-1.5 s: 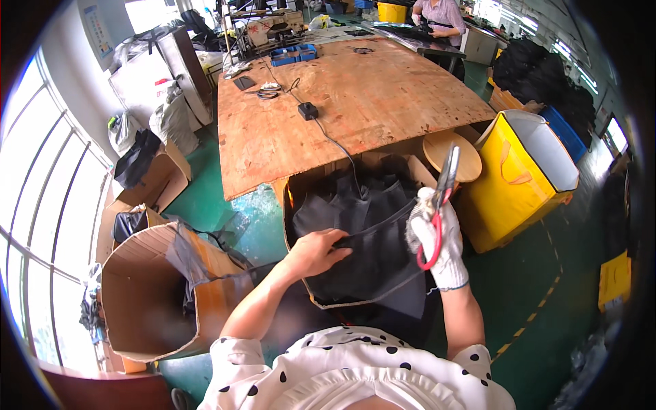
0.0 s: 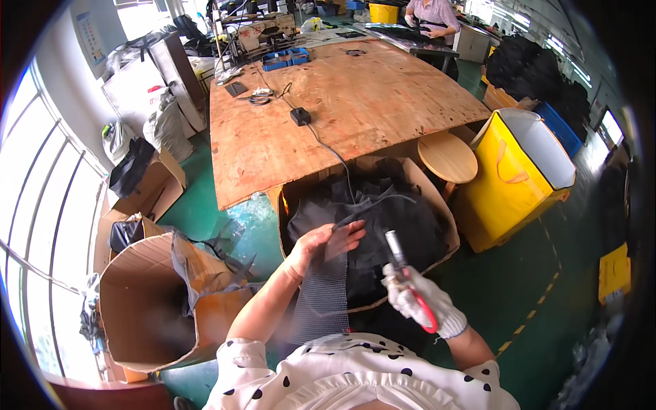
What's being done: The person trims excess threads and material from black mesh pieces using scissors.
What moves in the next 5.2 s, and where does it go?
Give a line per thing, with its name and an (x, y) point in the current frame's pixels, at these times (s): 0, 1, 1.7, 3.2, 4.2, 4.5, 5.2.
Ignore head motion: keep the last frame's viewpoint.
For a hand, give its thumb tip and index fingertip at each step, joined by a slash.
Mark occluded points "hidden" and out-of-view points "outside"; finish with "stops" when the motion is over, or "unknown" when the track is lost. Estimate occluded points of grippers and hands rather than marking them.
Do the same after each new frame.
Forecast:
red-handled scissors: (407, 279) (404, 236) (489, 255) (479, 268) (508, 269) (505, 248) (488, 263)
black power cord with adapter: (334, 153) (334, 153) (334, 153) (334, 157) (348, 153) (360, 149) (362, 160)
black mesh piece: (323, 292) (342, 275) (375, 240) (365, 243) (374, 242) (378, 242) (377, 227)
left hand: (327, 230)/(351, 228) (340, 230)/(353, 219) (381, 266)/(378, 230) (346, 253)/(343, 246) (396, 249)/(397, 222) (386, 254)/(387, 234) (385, 246)/(384, 228)
right hand: (401, 266)/(397, 275) (401, 242)/(389, 250) (487, 254)/(469, 244) (465, 257)/(464, 257) (498, 261)/(494, 251) (488, 242)/(479, 242) (468, 267)/(467, 258)

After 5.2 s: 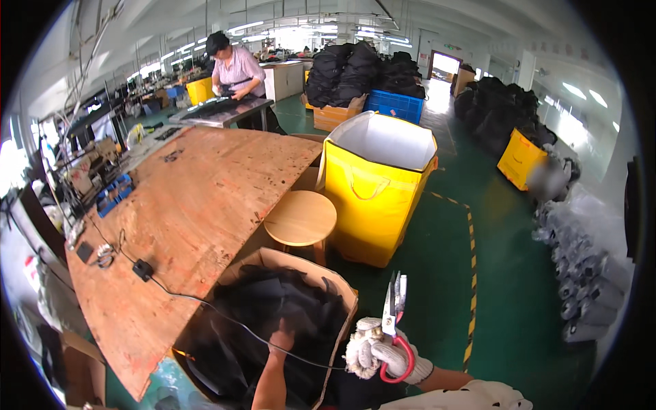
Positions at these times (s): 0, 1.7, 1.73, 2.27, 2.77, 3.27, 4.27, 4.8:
red-handled scissors: (394, 326) (317, 338) (315, 340) (333, 304) (318, 300) (337, 276) (303, 386) (300, 373)
black power cord with adapter: (209, 303) (191, 291) stops
black mesh piece: (277, 323) outside outside (290, 382) (281, 394) (241, 370) (243, 345) (242, 338)
left hand: (296, 334)/(283, 320) (287, 359)/(283, 357) (286, 361)/(285, 360) (253, 389)/(245, 378) outside (209, 402)/(224, 386) (249, 382)/(265, 371) (251, 376)/(263, 365)
right hand: (376, 346)/(368, 337) (296, 353)/(295, 337) (297, 352)/(297, 340) (301, 302)/(316, 312) (295, 293)/(307, 306) (319, 270)/(319, 285) (297, 383)/(297, 397) (296, 379)/(293, 387)

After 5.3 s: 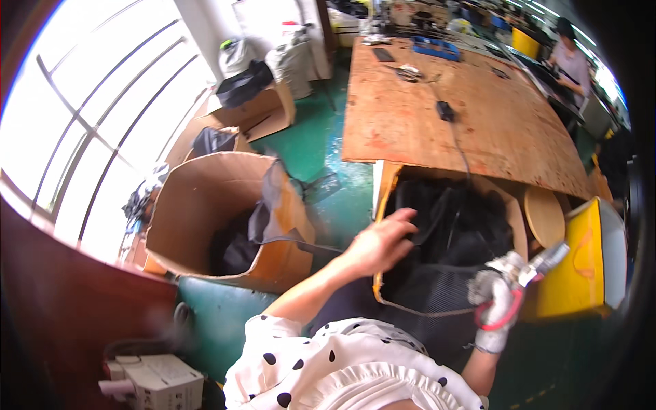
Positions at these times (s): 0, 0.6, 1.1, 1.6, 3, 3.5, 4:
red-handled scissors: (523, 281) (568, 315) (543, 281) (549, 267) (535, 257) (527, 328) (466, 296)
black mesh piece: (436, 289) (467, 328) (450, 313) (476, 281) (470, 267) (450, 206) (471, 218)
black mesh piece: hidden hidden hidden hidden (380, 292) (414, 284) (417, 289)
left hand: (402, 244)/(408, 229) (388, 257)/(392, 236) (471, 282)/(477, 277) (444, 276)/(446, 258) (428, 244)/(437, 250) (440, 221)/(449, 222) (450, 235)/(458, 240)
right hand: (499, 282)/(507, 258) (567, 294)/(576, 277) (519, 278)/(519, 254) (525, 268)/(525, 255) (544, 236)/(543, 247) (529, 309)/(526, 308) (466, 291)/(451, 298)

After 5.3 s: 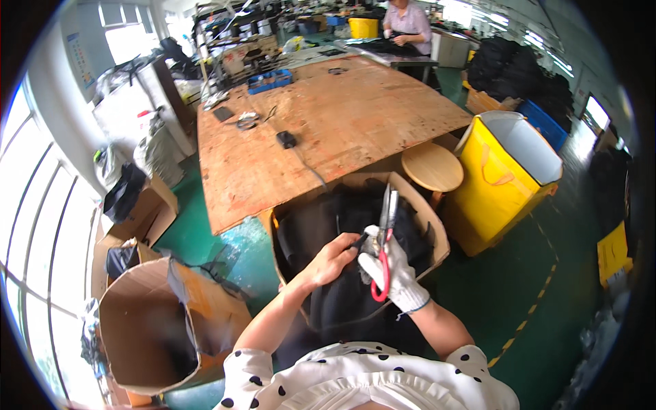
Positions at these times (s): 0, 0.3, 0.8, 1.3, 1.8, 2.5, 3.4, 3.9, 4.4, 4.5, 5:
red-handled scissors: (384, 242) (404, 228) (397, 228) (418, 213) (434, 208) (472, 255) (369, 291) (372, 279) (403, 238) (414, 229) (416, 217)
black mesh piece: (343, 292) (363, 281) (372, 283) (374, 274) (370, 265) (313, 221) (344, 231) (344, 229) hidden hidden hidden
black mesh piece: hidden hidden hidden hidden (321, 321) (324, 307) (328, 314) (331, 307) (361, 286) (369, 283) (354, 282)
left hand: (351, 250)/(357, 243) (333, 279)/(330, 282) (334, 301)/(331, 299) (331, 283)/(333, 287) (329, 269)/(331, 268) (308, 243)/(324, 246) (330, 262)/(332, 270) (333, 257)/(339, 262) (355, 269)/(351, 270) (345, 281)/(341, 278) (334, 349)/(341, 321)
right hand: (371, 245)/(371, 242) (401, 218)/(398, 225) (396, 219)/(395, 224) (423, 196)/(421, 206) (424, 199)/(427, 208) (460, 246)/(455, 241) (367, 285)/(356, 299) (369, 277)/(360, 289) (399, 227)/(400, 234) (408, 218)/(411, 229) (406, 219)/(409, 210)

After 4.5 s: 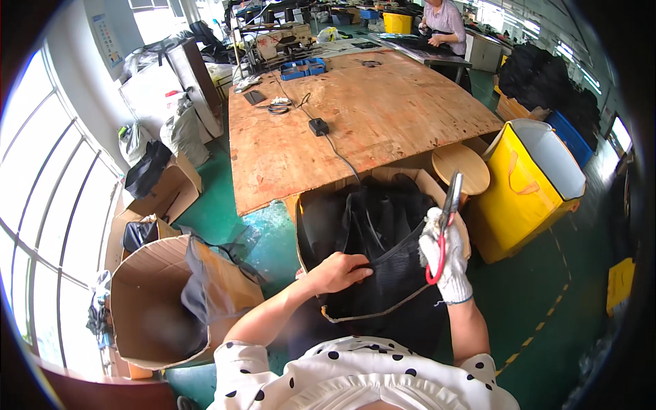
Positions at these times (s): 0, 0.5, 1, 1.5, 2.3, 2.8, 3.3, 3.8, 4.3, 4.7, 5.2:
red-handled scissors: (445, 225) (448, 213) (463, 211) (496, 236) (400, 278) (399, 263) (426, 226) (466, 204) (472, 209) (456, 206) (419, 283)
black mesh piece: (395, 275) (379, 272) (394, 265) (371, 210) (382, 214) (386, 214) hidden hidden hidden hidden hidden
black mesh piece: hidden hidden (329, 308) (355, 277) (357, 289) (358, 286) (382, 274) (387, 272) (407, 262) (405, 244) (385, 210)
black mesh piece: hidden hidden hidden hidden hidden hidden hidden hidden (351, 307) (344, 306) (356, 294)
left hand: (371, 270)/(367, 267) (352, 337)/(362, 310) (353, 255)/(356, 264) (350, 218)/(357, 227) (367, 241)/(370, 250) (368, 237)/(373, 245) (380, 252)/(376, 254) (354, 329)/(359, 313) (366, 260)/(364, 264) (353, 244)/(363, 249) (359, 241)/(364, 249)
right hand: (439, 214)/(441, 225) (438, 214)/(441, 206) (443, 221)/(448, 210) (484, 225)/(481, 219) (396, 279)/(388, 287) (396, 263)/(388, 272) (418, 221)/(421, 224) (467, 195)/(460, 196) (453, 216)/(460, 195) (446, 203)/(448, 206) (417, 272)/(411, 280)

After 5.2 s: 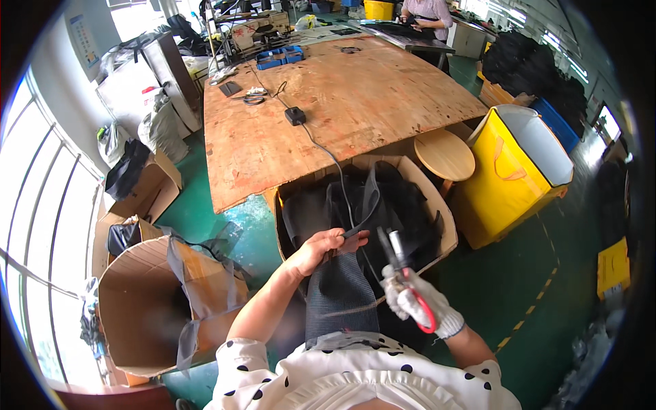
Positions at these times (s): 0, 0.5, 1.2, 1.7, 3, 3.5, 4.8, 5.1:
red-handled scissors: (406, 278) (383, 269) (393, 230) (432, 197) (486, 221) (393, 278) (442, 197) (445, 196)
black mesh piece: (340, 292) (340, 296) (352, 277) (374, 245) (359, 223) (369, 208) hidden hidden
black mesh piece: hidden hidden hidden hidden (324, 282) (339, 286) (370, 253) (369, 264)
left hand: (340, 237)/(346, 244) (345, 242)/(352, 248) (364, 231)/(370, 212) (325, 285)/(319, 260) (323, 218)/(334, 215) (344, 234)/(361, 231) (323, 270)/(314, 256) (327, 326)/(335, 309)
right hand: (403, 267)/(397, 276) (381, 273)/(370, 279) (373, 245)/(381, 223) (417, 205)/(418, 194) (476, 213)/(471, 216) (391, 271)/(382, 285) (423, 208)/(427, 193) (427, 209)/(432, 192)

